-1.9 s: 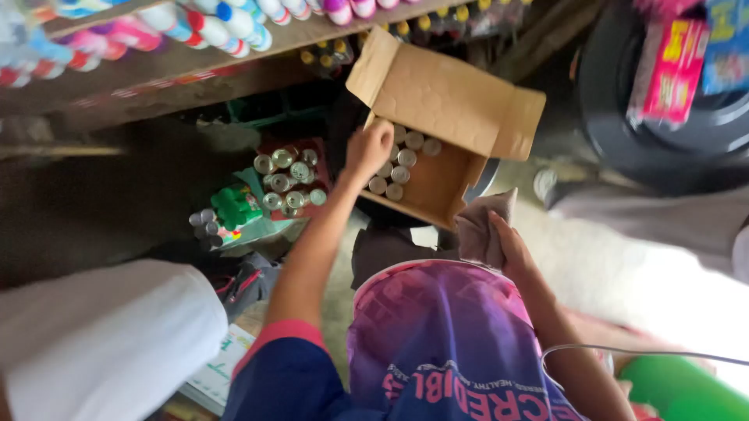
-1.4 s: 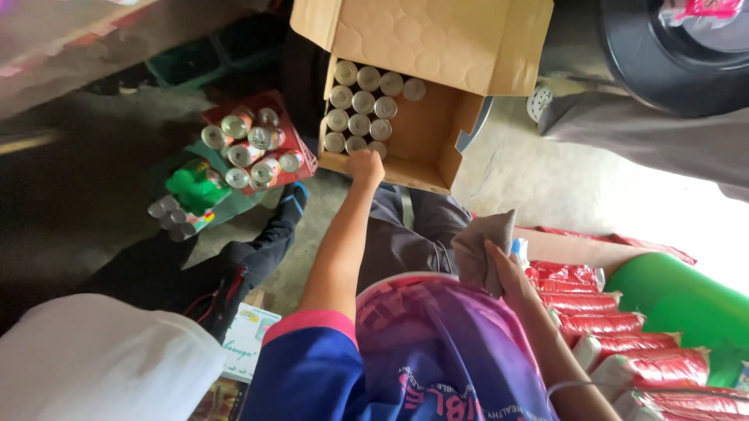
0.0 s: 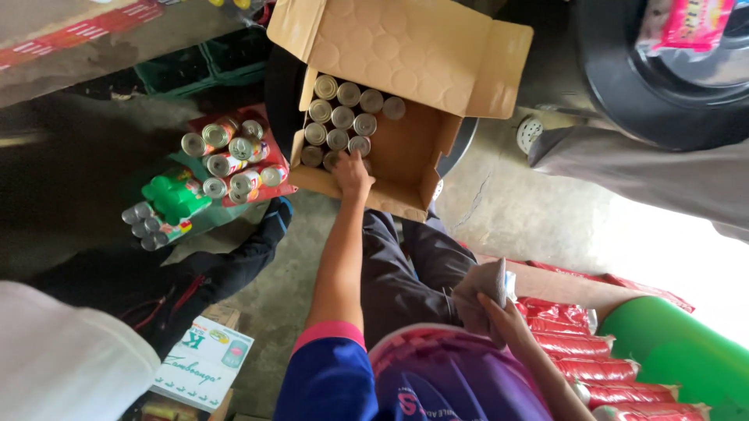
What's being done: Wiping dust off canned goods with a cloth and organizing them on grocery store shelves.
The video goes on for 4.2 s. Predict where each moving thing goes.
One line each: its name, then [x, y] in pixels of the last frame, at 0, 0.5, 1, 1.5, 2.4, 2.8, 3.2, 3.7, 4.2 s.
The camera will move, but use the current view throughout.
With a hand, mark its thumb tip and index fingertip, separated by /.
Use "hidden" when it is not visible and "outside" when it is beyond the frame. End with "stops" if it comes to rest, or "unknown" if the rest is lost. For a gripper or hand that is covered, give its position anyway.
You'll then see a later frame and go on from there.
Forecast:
grey wiping cloth: [481, 295] [515, 231] [384, 295] [400, 203] [472, 172] [458, 164] [463, 164] [469, 134] [405, 269]
red and yellow tin can: [356, 165] [437, 256] [387, 322] [356, 231] [411, 238] [394, 217] [402, 203] [411, 190] [382, 270]
left hand: [369, 179]/[356, 157] [430, 271]/[417, 236] outside [358, 286]/[329, 223] [365, 221]/[405, 207] [377, 229]/[398, 172] [361, 190]/[395, 188] [388, 180]/[414, 171] [416, 289]/[448, 244]
right hand: [485, 299]/[483, 304] [485, 275]/[510, 281] [351, 362]/[364, 312] [364, 254]/[369, 241] [435, 253]/[426, 229] [426, 248]/[426, 205] [420, 244]/[444, 164] [433, 229]/[457, 146] [379, 342]/[421, 222]

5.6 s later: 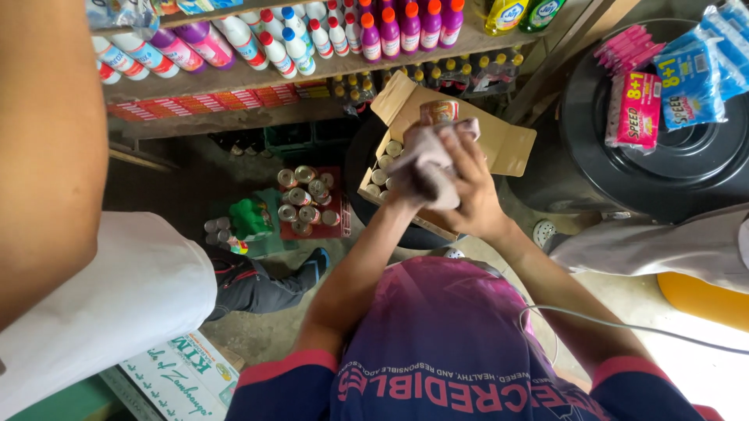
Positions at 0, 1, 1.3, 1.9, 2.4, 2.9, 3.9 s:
grey wiping cloth: [431, 161] [431, 158] [479, 96] [459, 150] [466, 101] [503, 105] [473, 129]
red and yellow tin can: [440, 119] [424, 113] [437, 126] [459, 147] [477, 165] [472, 151] [469, 186]
left hand: [445, 153]/[451, 115] [403, 121]/[421, 109] [429, 108]/[426, 110] [457, 166]/[459, 131] [486, 187]/[478, 150] [483, 184]/[453, 133] [481, 188]/[475, 193]
right hand: [426, 205]/[424, 161] [435, 206]/[441, 132] [475, 129]/[458, 153] [456, 176]/[462, 152] [482, 111]/[478, 124] [497, 120]/[491, 137] [459, 154]/[472, 151]

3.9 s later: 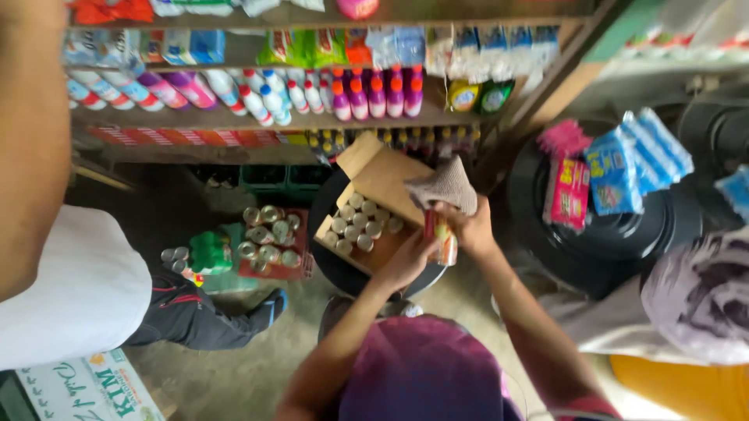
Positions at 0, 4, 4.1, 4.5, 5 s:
grey wiping cloth: [445, 187] hidden [452, 221] [434, 244] [437, 304]
left hand: [450, 240]/[446, 244] [430, 23]/outside [420, 112]/[421, 96] [358, 210]/[359, 203] [368, 225]/[365, 223]

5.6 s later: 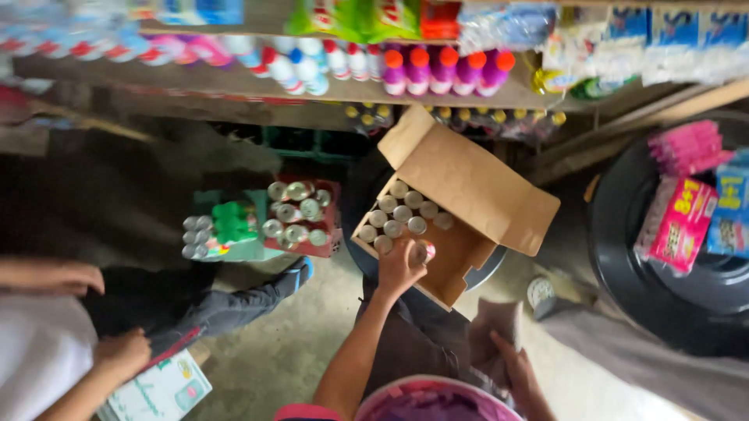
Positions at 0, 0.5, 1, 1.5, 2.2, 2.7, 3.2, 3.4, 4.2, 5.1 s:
grey wiping cloth: [496, 336] [528, 275] [468, 298] [482, 297] [518, 265] [504, 217] [562, 194] [458, 265] [482, 269] [483, 285]
red and yellow tin can: [419, 253] [454, 289] [450, 314] [461, 332] [486, 288] [488, 264] [490, 242] [475, 205] [482, 198] [504, 201]
left hand: [421, 268]/[418, 247] [429, 282]/[434, 261] [437, 263]/[450, 265] [450, 304]/[473, 294] [500, 235]/[520, 258] [488, 185]/[511, 188] [482, 205]/[495, 203] [475, 201]/[494, 203] [482, 207]/[478, 182] [500, 210]/[511, 195]
right hand: [499, 341]/[491, 342] [522, 290]/[509, 275] [432, 331]/[479, 270] [452, 346]/[486, 303] [500, 305]/[530, 248] [482, 249]/[522, 207] [498, 231]/[521, 207] [456, 287]/[460, 253] [459, 298]/[508, 246] [472, 325]/[540, 252]

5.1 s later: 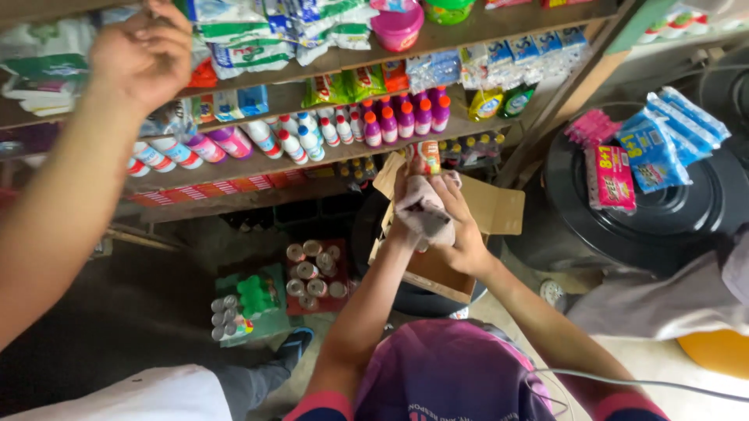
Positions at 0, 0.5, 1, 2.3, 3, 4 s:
grey wiping cloth: [426, 208] [459, 189] [450, 163] [444, 195] [485, 166] [480, 147]
red and yellow tin can: [424, 160] [426, 183] [429, 187] hidden [448, 200] [456, 179]
left hand: [423, 166]/[426, 155] [415, 155]/[426, 159] [417, 169]/[426, 160] [454, 228]/[449, 211] [464, 214]/[439, 179] [458, 159]/[450, 156]
right hand: [428, 236]/[449, 177] [445, 217]/[442, 205] [431, 194]/[448, 160] [450, 207]/[448, 198] [470, 164]/[464, 169] [456, 177]/[464, 163]

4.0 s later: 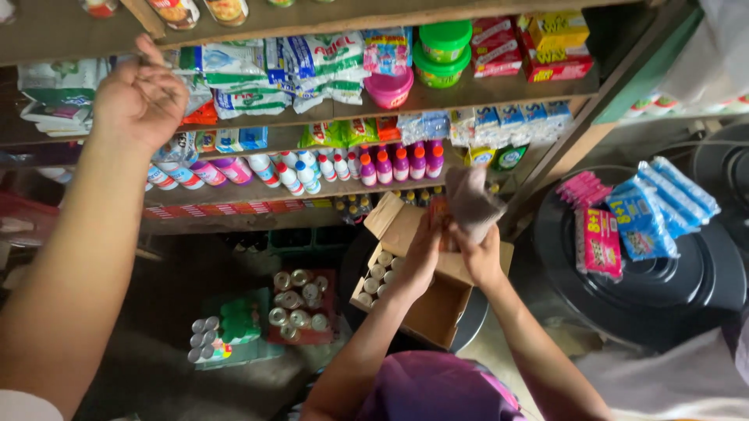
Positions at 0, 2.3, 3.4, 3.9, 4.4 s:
grey wiping cloth: [472, 201] hidden hidden [462, 275] [456, 328]
red and yellow tin can: [446, 228] outside outside hidden hidden
left hand: [447, 209]/[442, 206] outside outside [364, 165]/[366, 168] [389, 270]/[386, 262]

